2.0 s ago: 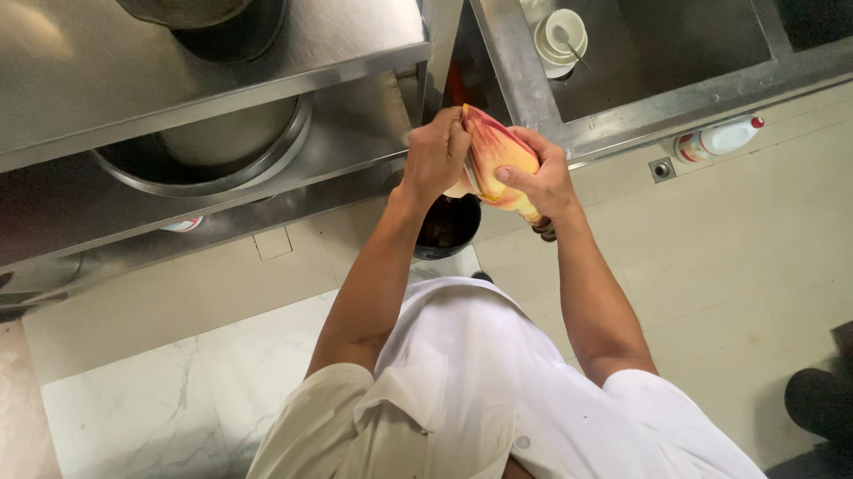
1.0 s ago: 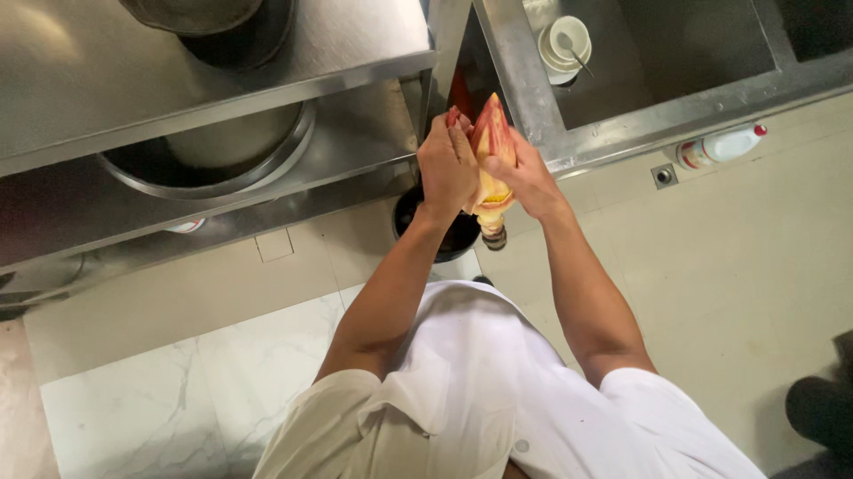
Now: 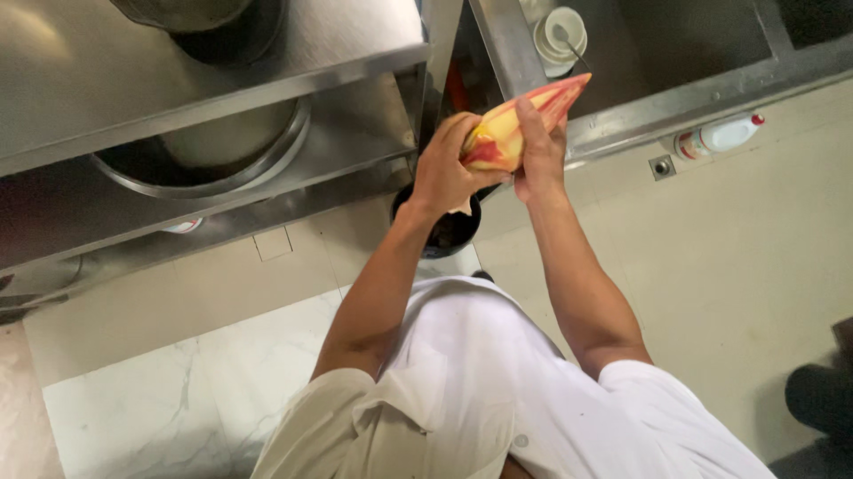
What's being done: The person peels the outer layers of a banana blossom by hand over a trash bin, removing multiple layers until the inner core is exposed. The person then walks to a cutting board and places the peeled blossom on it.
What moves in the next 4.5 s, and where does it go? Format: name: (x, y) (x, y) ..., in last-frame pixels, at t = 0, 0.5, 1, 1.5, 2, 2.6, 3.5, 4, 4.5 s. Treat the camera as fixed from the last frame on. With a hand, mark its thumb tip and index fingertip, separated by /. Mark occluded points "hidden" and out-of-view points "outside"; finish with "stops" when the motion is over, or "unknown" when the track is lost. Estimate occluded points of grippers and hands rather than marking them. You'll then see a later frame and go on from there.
banana blossom: (520, 122) (509, 138) (513, 131) (550, 125) (493, 145) (473, 143) (472, 145) (459, 136) (468, 143)
pale red-tipped blossom bract: (477, 162) (463, 198) (456, 191) (433, 190) hidden hidden hidden hidden hidden
torn red bract strip: hidden hidden hidden hidden hidden hidden hidden (494, 130) (512, 130)
knobby blossom stem: (464, 202) (467, 192) (471, 181) (494, 188) hidden hidden hidden hidden hidden
left hand: (511, 179)/(479, 117) (494, 172)/(483, 141) (467, 151)/(462, 159) (440, 159)/(421, 161) (515, 192)/(478, 123) (488, 179)/(435, 122) (485, 180)/(430, 124) (479, 168)/(440, 135) (487, 184)/(448, 137)
right hand: (528, 104)/(540, 89) (504, 124)/(511, 94) (515, 113)/(530, 94) (542, 113)/(570, 86) (523, 120)/(521, 102) (518, 123)/(506, 108) (525, 121)/(510, 104) (513, 116)/(510, 101) (507, 131)/(494, 113)

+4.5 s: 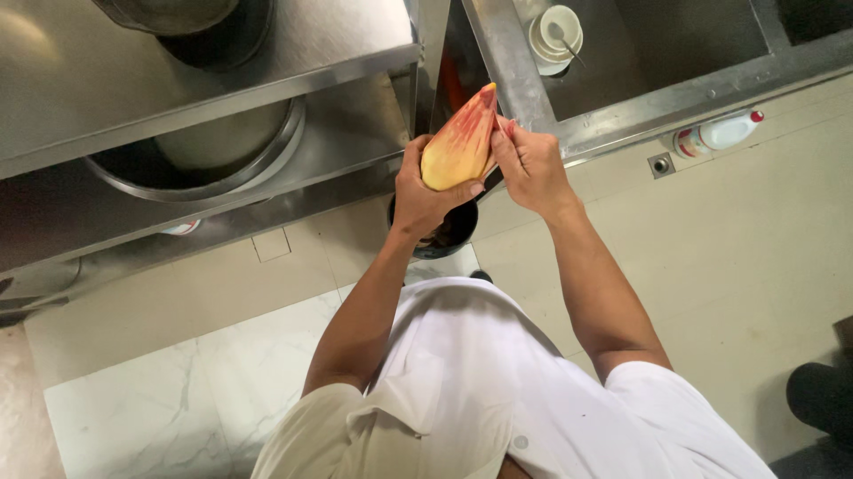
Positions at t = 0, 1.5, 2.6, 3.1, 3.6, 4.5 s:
banana blossom: (460, 144) (461, 160) (452, 154) (448, 169) (448, 166) (367, 134)
torn red bract strip: (503, 130) (538, 142) (548, 154) (532, 160) (534, 143) (335, 300)
left hand: (479, 185)/(440, 138) (476, 201)/(438, 136) (463, 175)/(418, 124) (445, 204)/(426, 130) (454, 204)/(428, 134) (410, 210)/(358, 129)
right hand: (497, 131)/(485, 113) (499, 144)/(511, 126) (506, 162)/(525, 143) (498, 185)/(523, 172) (489, 150)/(525, 158) (319, 290)/(328, 234)

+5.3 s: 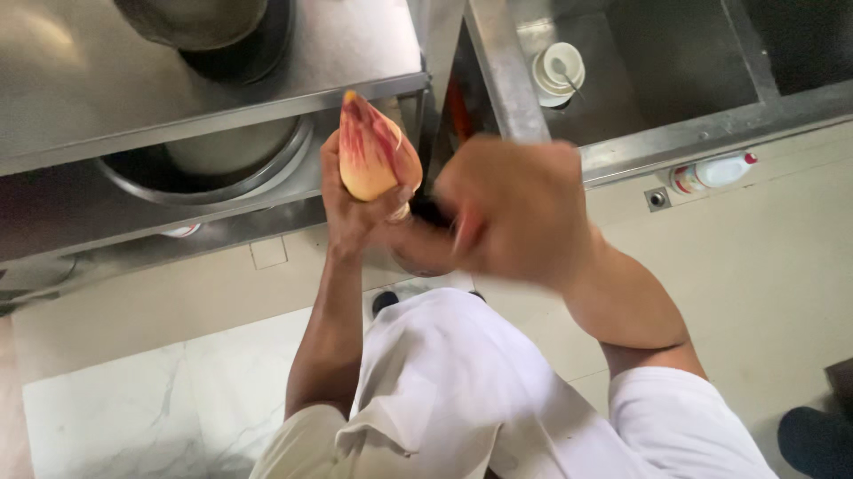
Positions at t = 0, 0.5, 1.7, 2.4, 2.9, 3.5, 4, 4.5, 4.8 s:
banana blossom: (372, 150) (400, 153) (341, 197) (341, 216) (429, 189) (458, 184) (457, 198) (432, 199) (423, 198)
pink pointed blossom bract: (405, 160) (427, 158) (382, 159) (393, 169) (471, 180) (497, 173) (497, 161) (480, 155) (455, 149)
knobby blossom stem: hidden (413, 230) hidden hidden (464, 243) (473, 243) hidden hidden hidden
left hand: (411, 187)/(359, 130) (437, 199)/(391, 139) (385, 217)/(324, 191) (356, 194)/(329, 200) (441, 159)/(430, 157) (475, 170)/(461, 150) (456, 188)/(448, 160) (431, 193)/(430, 168) (418, 190)/(421, 168)
right hand: (413, 235)/(471, 213) (432, 191)/(438, 133) (374, 171)/(342, 173) (377, 183)/(358, 187) (449, 204)/(442, 167) (491, 184)/(471, 172) (491, 149)/(478, 159) (465, 148)/(463, 140) (441, 149)/(439, 134)

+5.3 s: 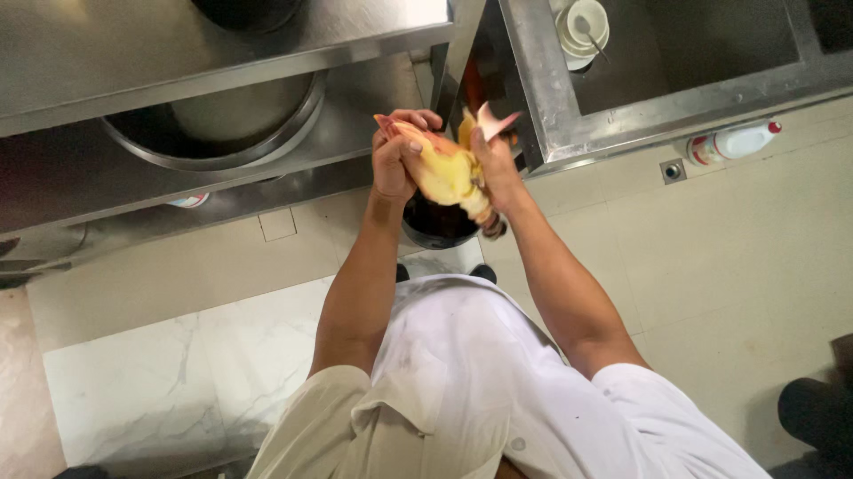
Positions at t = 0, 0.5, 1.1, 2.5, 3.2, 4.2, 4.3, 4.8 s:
banana blossom: (435, 164) (450, 157) (424, 180) (418, 121) (428, 119) (738, 236) (785, 240) outside
pink pointed blossom bract: (486, 126) (485, 110) (576, 30) hidden hidden hidden hidden hidden
knobby blossom stem: (489, 221) (498, 221) (442, 241) hidden (452, 197) hidden hidden hidden
left hand: (416, 148)/(422, 124) (454, 127)/(450, 124) (439, 158)/(429, 153) (419, 87)/(410, 84) (401, 78)/(413, 82) (768, 199)/(756, 203) (827, 195)/(811, 215) outside
right hand: (472, 122)/(461, 127) (464, 119)/(478, 129) (549, 30)/(563, 58) (438, 160)/(449, 155) (450, 211)/(477, 183) (773, 332)/(757, 330) (828, 322)/(811, 319) outside

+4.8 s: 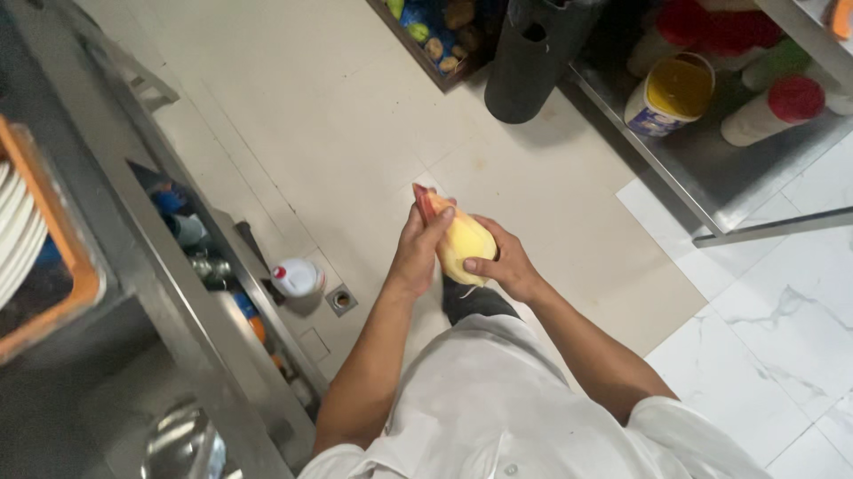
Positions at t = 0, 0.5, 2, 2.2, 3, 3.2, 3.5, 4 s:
banana blossom: (457, 239) outside outside outside outside outside outside outside
orange-handled knife: (842, 19) (842, 19) (842, 19) (842, 19) (818, 48) (793, 77) (661, 46) outside
left hand: (446, 209)/(437, 190) outside outside outside outside outside outside outside
right hand: (467, 262)/(463, 219) (330, 2)/outside outside/(649, 10) (708, 9)/(717, 21) (788, 73)/(811, 76) (754, 97)/(754, 100) (644, 73)/(645, 77) outside

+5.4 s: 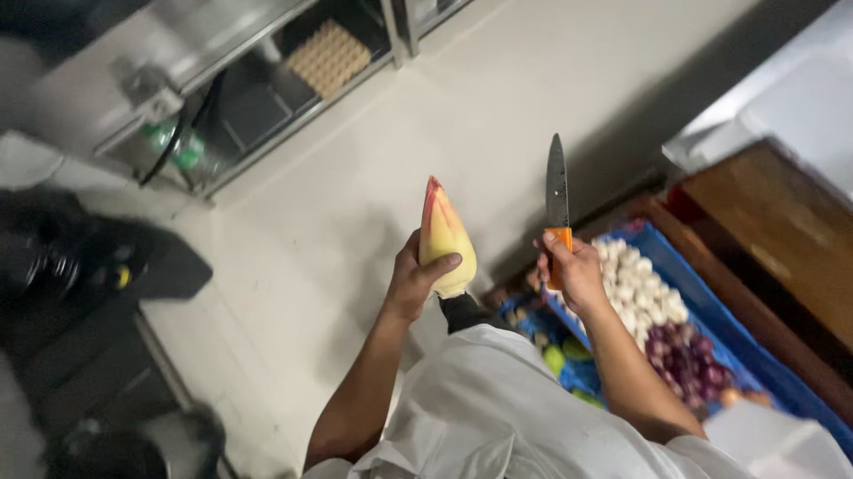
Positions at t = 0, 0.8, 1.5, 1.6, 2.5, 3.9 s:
banana blossom: (445, 239) outside outside outside outside hidden
orange-handled knife: (558, 213) outside outside outside outside hidden
left hand: (455, 257)/(447, 229) outside outside outside outside outside
right hand: (547, 234)/(538, 244) outside outside outside outside outside

